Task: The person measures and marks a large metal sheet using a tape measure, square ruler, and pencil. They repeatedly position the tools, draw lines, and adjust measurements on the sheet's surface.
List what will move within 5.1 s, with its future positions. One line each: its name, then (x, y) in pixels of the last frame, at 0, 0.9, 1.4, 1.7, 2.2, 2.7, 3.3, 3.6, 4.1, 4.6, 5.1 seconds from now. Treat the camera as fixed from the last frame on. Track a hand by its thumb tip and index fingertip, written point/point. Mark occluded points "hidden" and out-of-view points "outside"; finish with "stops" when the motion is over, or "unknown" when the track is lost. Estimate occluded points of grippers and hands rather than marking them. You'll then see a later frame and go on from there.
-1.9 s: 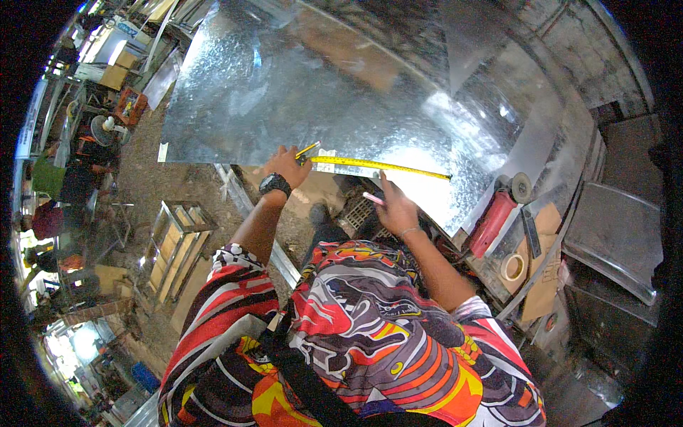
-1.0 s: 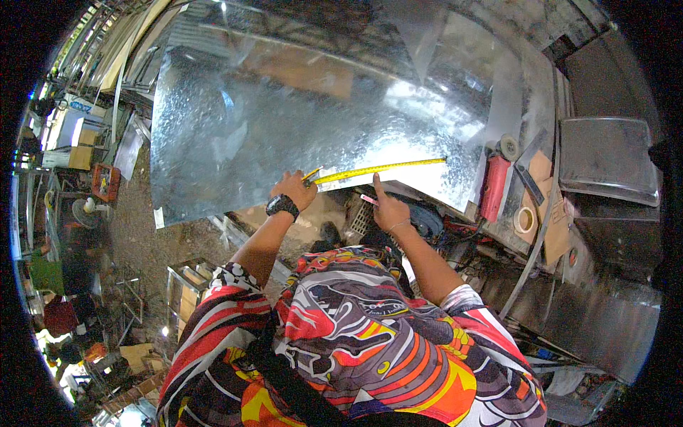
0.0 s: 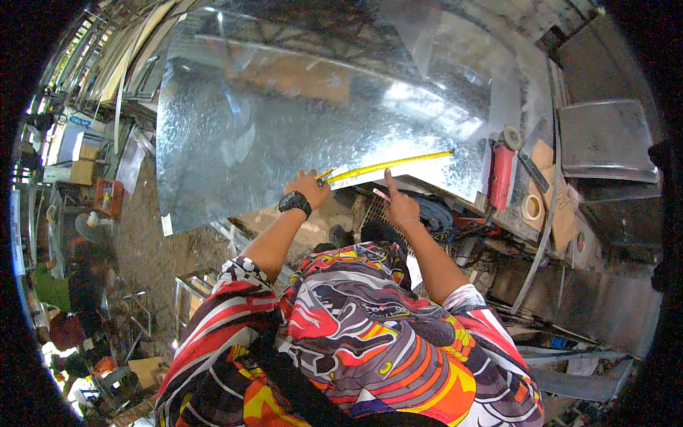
right hand: (386, 205)/(390, 169) (391, 206)/(383, 170) (495, 189)/(482, 194) (437, 222)/(434, 209) (387, 232)/(390, 213) (379, 235)/(381, 212) (377, 244)/(374, 216) (376, 248)/(370, 217) (448, 206)/(438, 177) (387, 210)/(388, 176) (388, 210)/(385, 178)

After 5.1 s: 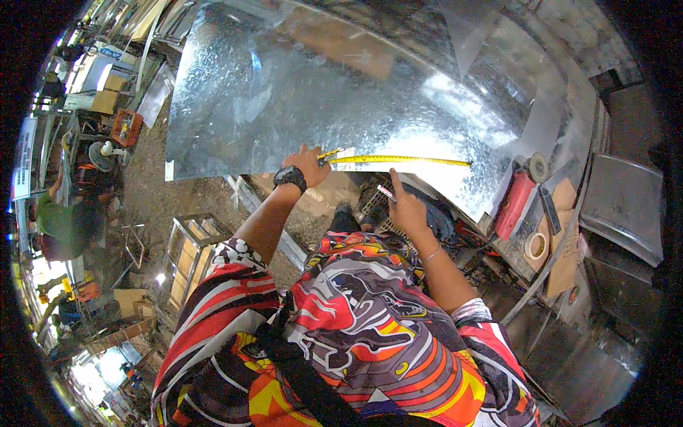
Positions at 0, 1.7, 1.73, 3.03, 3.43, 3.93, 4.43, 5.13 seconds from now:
yellow tape measure: (384, 158) (386, 164) (386, 164) (383, 160) (381, 161) (389, 160) (406, 158) (371, 173)
white marker pen: (385, 192) (360, 197) (360, 196) (543, 232) (530, 222) stops
yellow pencil: hidden hidden hidden hidden hidden (446, 185) (362, 145) (411, 159)
left hand: (326, 166)/(317, 153) (327, 171)/(320, 161) (327, 171)/(320, 160) (319, 168)/(310, 157) (323, 169)/(316, 156) (328, 169)/(320, 157) (345, 167)/(339, 155) (358, 176)/(341, 168)
right hand: (390, 200)/(394, 168) (367, 205)/(365, 173) (367, 204)/(365, 175) (532, 235)/(541, 236) (521, 237)/(531, 234) (440, 189)/(445, 182) (362, 165)/(356, 140) (424, 185)/(429, 178)

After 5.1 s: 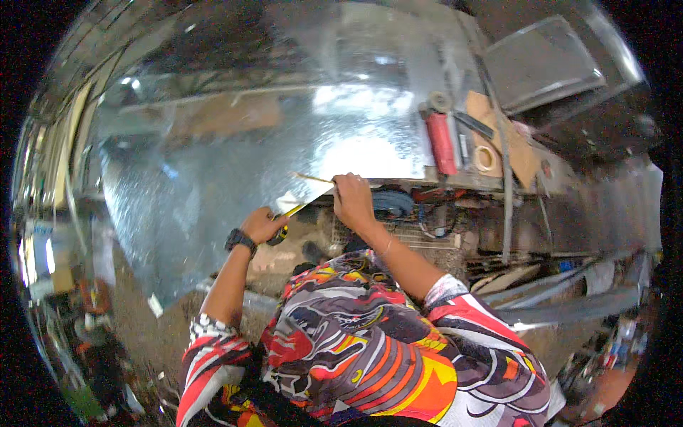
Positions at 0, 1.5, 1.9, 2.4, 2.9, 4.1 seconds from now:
yellow tape measure: (292, 211) (303, 202) (268, 184) (284, 181) (283, 187) (283, 191)
yellow pencil: (314, 178) (298, 189) (283, 135) (289, 135) (432, 149) (392, 135)
left hand: (286, 220)/(271, 223) (306, 200)/(295, 189) (242, 203)/(236, 201) (261, 200)/(257, 197) (263, 206)/(258, 203) (260, 208)/(255, 208)
right hand: (339, 192)/(338, 183) (311, 199)/(311, 201) (311, 161)/(319, 165) (327, 155)/(331, 150) (439, 175)/(444, 172) (446, 162)/(449, 161)

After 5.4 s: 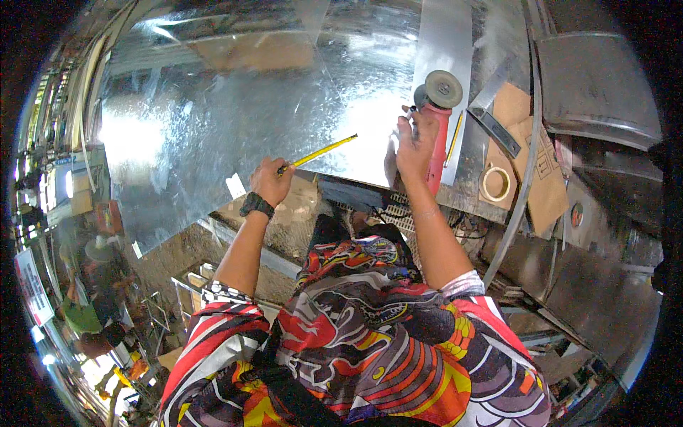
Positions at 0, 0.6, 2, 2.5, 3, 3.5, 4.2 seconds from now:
white marker pen: (411, 120) (368, 160) (346, 163) (349, 162) (367, 154) stops
right hand: (399, 123)/(405, 116) (356, 154)/(360, 154) (347, 157)/(352, 158) (345, 155)/(349, 155) (368, 144)/(370, 133) (362, 143)/(362, 136) (362, 143)/(361, 134)

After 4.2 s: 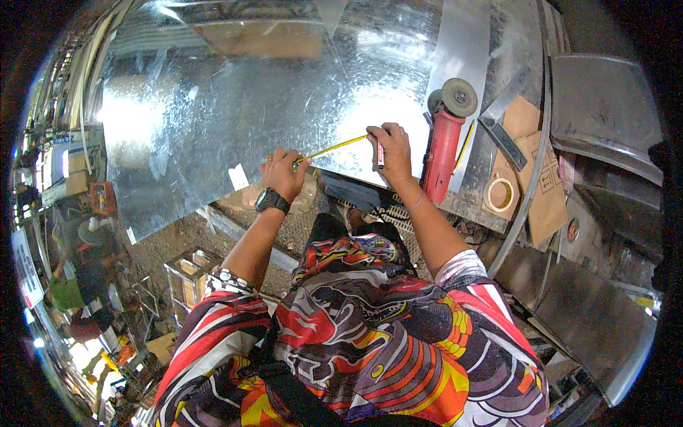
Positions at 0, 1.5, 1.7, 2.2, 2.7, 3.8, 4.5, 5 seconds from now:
white marker pen: (380, 155) (374, 166) (383, 166) (382, 167) (383, 167) (362, 165) (367, 164) (359, 166)
right hand: (370, 141)/(370, 132) (362, 154)/(366, 159) (366, 154)/(371, 158) (366, 154)/(371, 158) (366, 154)/(371, 158) (347, 156)/(350, 160) (349, 157)/(352, 160) (343, 158)/(348, 161)

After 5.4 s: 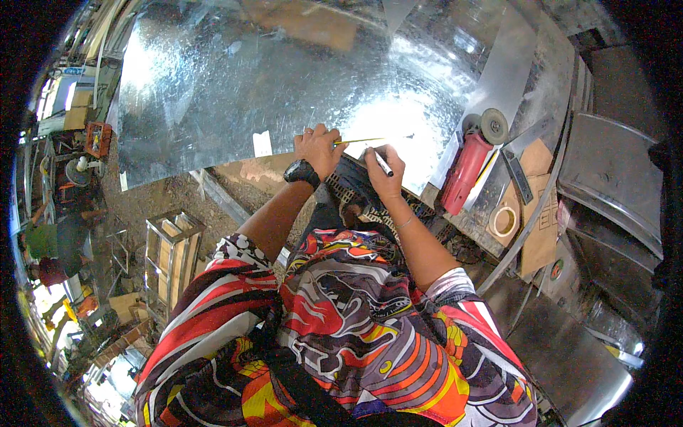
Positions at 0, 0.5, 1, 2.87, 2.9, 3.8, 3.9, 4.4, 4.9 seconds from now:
yellow tape measure: (361, 140) (360, 139) (363, 139) (366, 143) (367, 142) (345, 192) (344, 185) (354, 169) (350, 157)
white marker pen: (383, 163) (388, 165) (387, 164) (380, 165) (383, 165) (369, 199) (377, 199) (431, 186) (432, 172)
left hand: (343, 146)/(337, 140) (343, 146)/(337, 141) (347, 145)/(339, 140) (349, 147)/(341, 142) (350, 146)/(341, 141) (339, 183)/(346, 189) (325, 176)/(332, 181) (282, 172)/(287, 173) (285, 164)/(287, 164)
right hand: (369, 151)/(373, 157) (371, 153)/(376, 156) (372, 152)/(376, 154) (366, 154)/(370, 157) (368, 153)/(371, 156) (347, 208)/(355, 187) (364, 204)/(369, 181) (422, 182)/(420, 166) (421, 168)/(417, 150)

